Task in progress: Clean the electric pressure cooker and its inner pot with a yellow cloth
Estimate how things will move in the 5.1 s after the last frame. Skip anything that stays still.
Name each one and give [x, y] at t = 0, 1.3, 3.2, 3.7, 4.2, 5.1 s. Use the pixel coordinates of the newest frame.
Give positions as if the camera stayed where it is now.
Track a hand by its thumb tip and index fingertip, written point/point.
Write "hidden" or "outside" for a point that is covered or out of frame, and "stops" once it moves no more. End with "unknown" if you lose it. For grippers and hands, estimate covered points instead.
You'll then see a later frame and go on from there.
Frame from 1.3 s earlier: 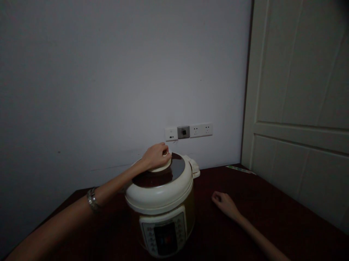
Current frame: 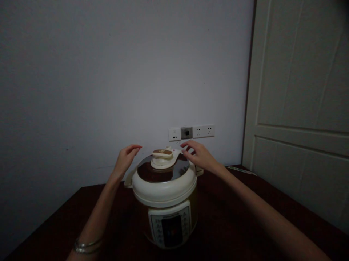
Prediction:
white and brown pressure cooker lid: [164, 173] [163, 175] hidden hidden hidden [222, 134]
left hand: [139, 148]/[142, 147] [132, 172]/[136, 172] [132, 172]/[136, 172] [132, 172]/[135, 172] [131, 171]/[134, 170] [127, 168]/[128, 165]
right hand: [182, 151]/[180, 148] [155, 158]/[154, 157] unknown

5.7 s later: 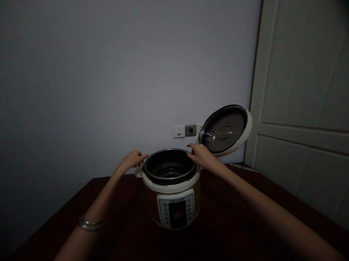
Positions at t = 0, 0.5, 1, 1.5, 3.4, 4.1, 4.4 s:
orange inner pot with dark interior: [171, 167] [171, 167] [170, 167] [170, 166] [66, 192] [75, 225] [77, 226]
left hand: [149, 155]/[142, 164] [150, 162]/[142, 168] [148, 161]/[141, 167] [148, 159]/[141, 164] unknown
right hand: [188, 153]/[187, 147] [191, 157]/[193, 155] [192, 156]/[192, 155] [193, 154]/[192, 154] [97, 165]/[103, 153] [105, 202]/[111, 189] [106, 204]/[112, 191]

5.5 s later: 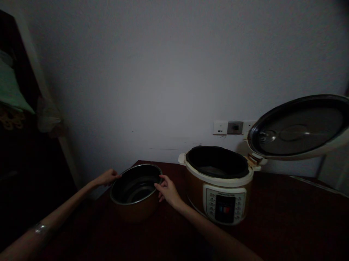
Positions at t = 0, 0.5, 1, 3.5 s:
left hand: [125, 175]/[115, 182] [122, 176]/[116, 180] [147, 156]/[142, 160] [186, 149]/[186, 150]
right hand: [154, 184]/[158, 177] [172, 215]/[164, 206] [213, 255]/[203, 250] [237, 122]/[229, 129]

